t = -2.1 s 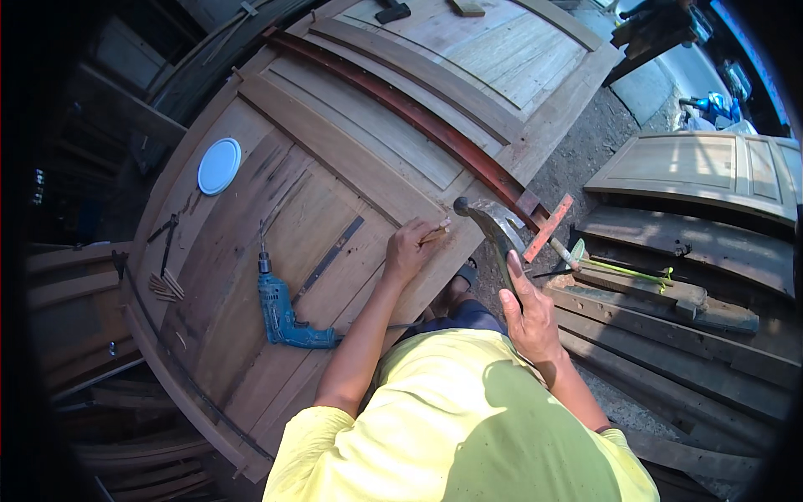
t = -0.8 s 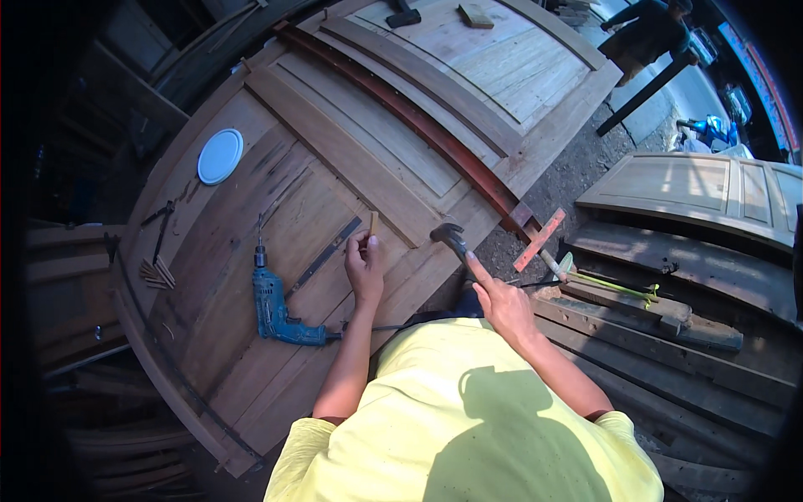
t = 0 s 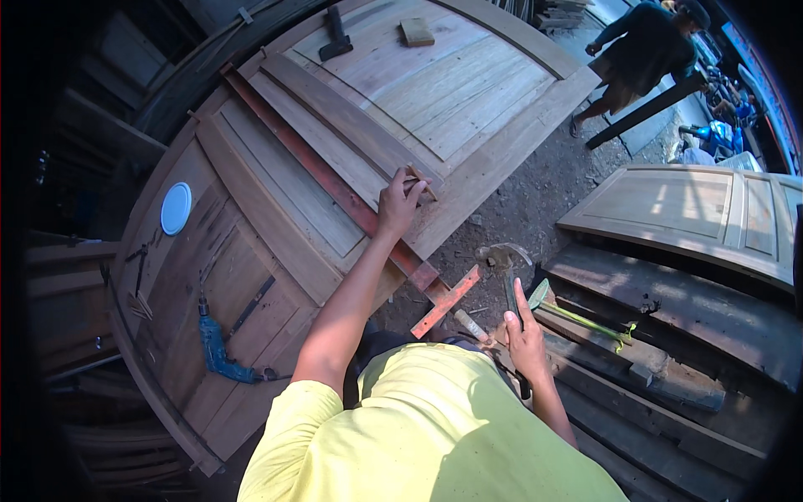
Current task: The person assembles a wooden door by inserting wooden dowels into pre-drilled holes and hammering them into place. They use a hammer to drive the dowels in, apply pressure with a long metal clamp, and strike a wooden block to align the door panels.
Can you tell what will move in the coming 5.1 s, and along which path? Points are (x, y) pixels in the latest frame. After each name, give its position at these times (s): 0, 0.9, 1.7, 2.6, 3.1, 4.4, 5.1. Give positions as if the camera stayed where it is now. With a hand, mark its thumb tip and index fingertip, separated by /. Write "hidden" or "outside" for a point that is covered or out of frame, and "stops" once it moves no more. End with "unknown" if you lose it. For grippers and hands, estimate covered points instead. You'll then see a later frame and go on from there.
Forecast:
claw hammer with dark handle: (511, 286) (543, 192) (559, 188) (465, 199) (468, 165) stops
small wooden dowel: (420, 186) (436, 195) stops
left hand: (423, 180)/(416, 177) (406, 193)/(409, 171) (374, 231)/(363, 211) (298, 366)/(278, 354) (279, 405)/(260, 396) (443, 299)/(447, 269) (397, 328)/(395, 296)
right hand: (508, 314)/(518, 281) (507, 226)/(523, 185) (512, 218)/(530, 177) (481, 220)/(477, 187) (473, 182)/(478, 156) (506, 269)/(499, 258) (553, 297)/(536, 279)

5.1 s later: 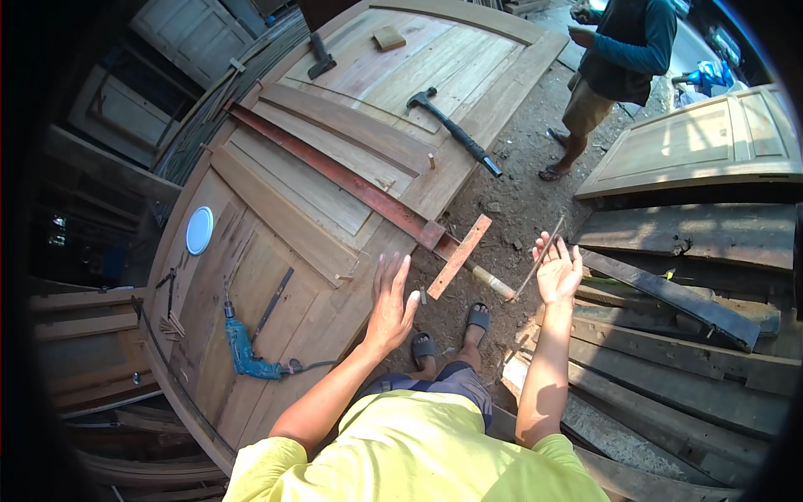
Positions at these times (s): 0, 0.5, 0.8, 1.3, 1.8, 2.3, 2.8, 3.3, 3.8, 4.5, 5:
long red metal bar clamp: (358, 186) (353, 178) (352, 189) (346, 171) (342, 168) (366, 124) (445, 77) (453, 53) (441, 42) (438, 3) (421, 14)
left hand: (415, 295)/(407, 258) (391, 268)/(381, 232) (354, 204)/(342, 194) (330, 149)/(342, 151) (318, 132)/(329, 134) (344, 88)/(354, 89) (448, 47)/(459, 50) (451, 28)/(465, 31) (431, 20)/(443, 21) (451, 43)/(437, 40) (455, 45)/(442, 37)
right hand: (576, 246)/(556, 233) (525, 295)/(505, 289) (539, 258)/(525, 267) (578, 256)/(559, 265) (585, 241)/(570, 256) (622, 230)/(602, 241) (671, 193)/(656, 200) (632, 116)/(630, 123) (611, 52)/(604, 66) outside/(586, 1) (580, 12)/(581, 12)

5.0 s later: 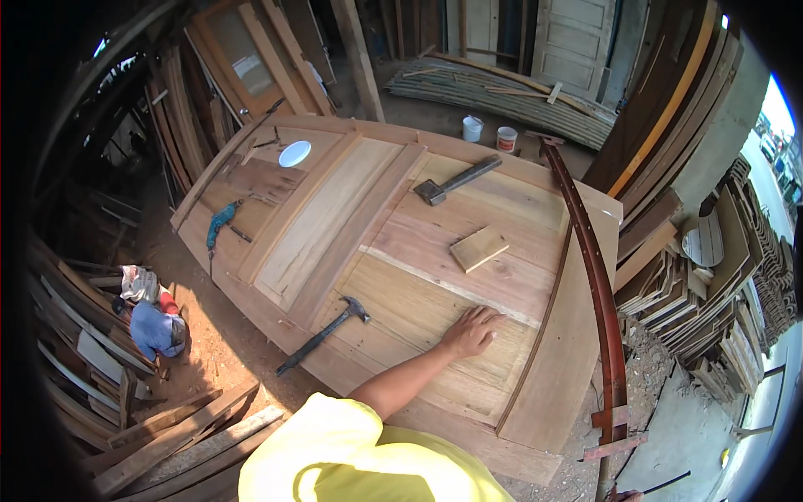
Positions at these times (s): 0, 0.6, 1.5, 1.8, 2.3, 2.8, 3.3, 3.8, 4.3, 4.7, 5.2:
long red metal bar clamp: (596, 270) (580, 291) (556, 333) (545, 351) (503, 381) (540, 333) (532, 353) (509, 352) (513, 373) (505, 383) (513, 380)
left hand: (493, 333)/(505, 314) (528, 309)/(521, 293) (563, 379)/(546, 325) (545, 401)/(531, 345) (508, 393)/(501, 343) (437, 376)/(428, 336) (294, 349)/(294, 330) (414, 476)/(454, 456) unknown
right hand: (625, 491)/(627, 492) (595, 500)/(582, 498) outside outside outside outside outside (390, 481)/(383, 475) (367, 501)/outside outside outside

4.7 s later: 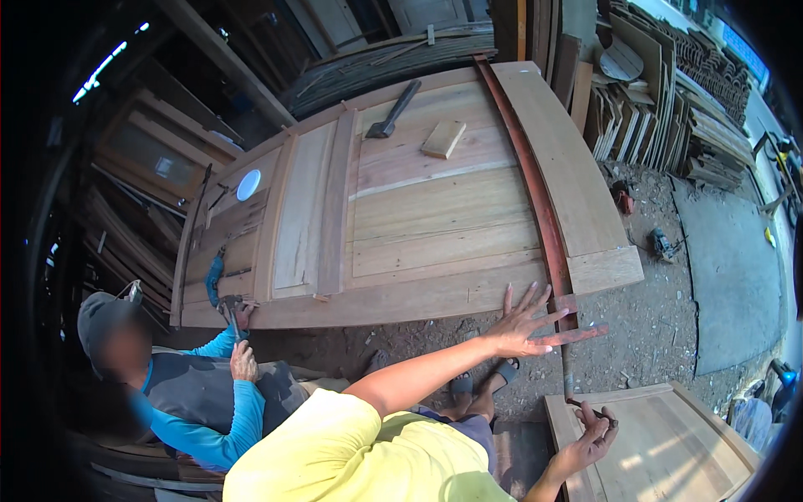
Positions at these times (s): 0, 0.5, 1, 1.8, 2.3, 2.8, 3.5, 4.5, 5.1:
long red metal bar clamp: (537, 195) (539, 188) (530, 192) (547, 219) (550, 209) (552, 216) (527, 210) (525, 214) (525, 222)
left hand: (546, 352)/(562, 311) (550, 351)/(564, 311) (539, 357)/(556, 316) (540, 359)/(556, 314) (544, 355)/(562, 311) (544, 355)/(562, 310) (544, 362)/(561, 317) (561, 287)/(567, 265) (548, 304)/(551, 273)
right hand: (604, 421)/(606, 408) (624, 406)/(614, 407) (657, 381)/(669, 372) (514, 418)/(477, 413) (605, 420)/(589, 410) (612, 403)/(619, 391) (623, 373)/(618, 366) (526, 400)/(535, 399) (523, 401)/(516, 400)

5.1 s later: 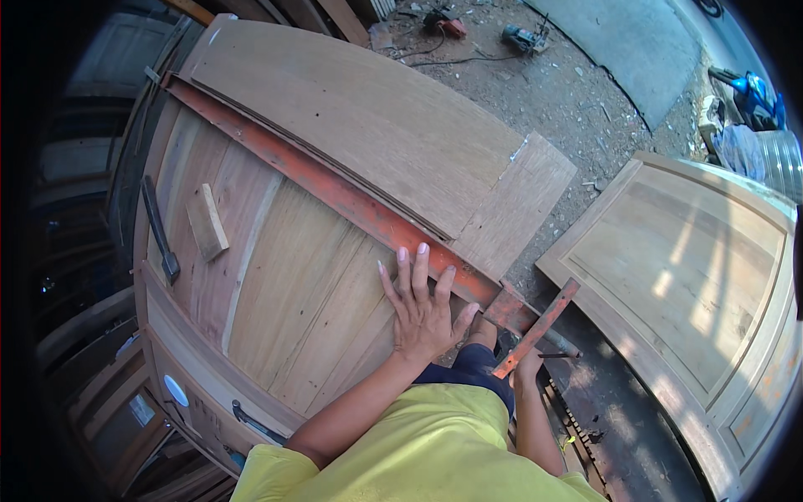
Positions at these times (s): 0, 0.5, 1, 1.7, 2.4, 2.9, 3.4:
long red metal bar clamp: (364, 211) (337, 171) (269, 144) stops
heavy square-headed mallet: (159, 232) (159, 232) (163, 227) (163, 227) (374, 78) outside (284, 30)
left hand: (475, 304)/(448, 266) (476, 301)/(452, 263) (181, 245)/(163, 250) (185, 264)/(181, 263) (345, 84)/(361, 48) (245, 132)/(217, 122) (245, 133)/(215, 125)
right hand: (527, 338)/(520, 347) (524, 360)/(521, 363) (617, 346)/(630, 333) (573, 181)/(568, 148) (434, 140)/(420, 107) (317, 4)/outside (294, 42)/(297, 23)

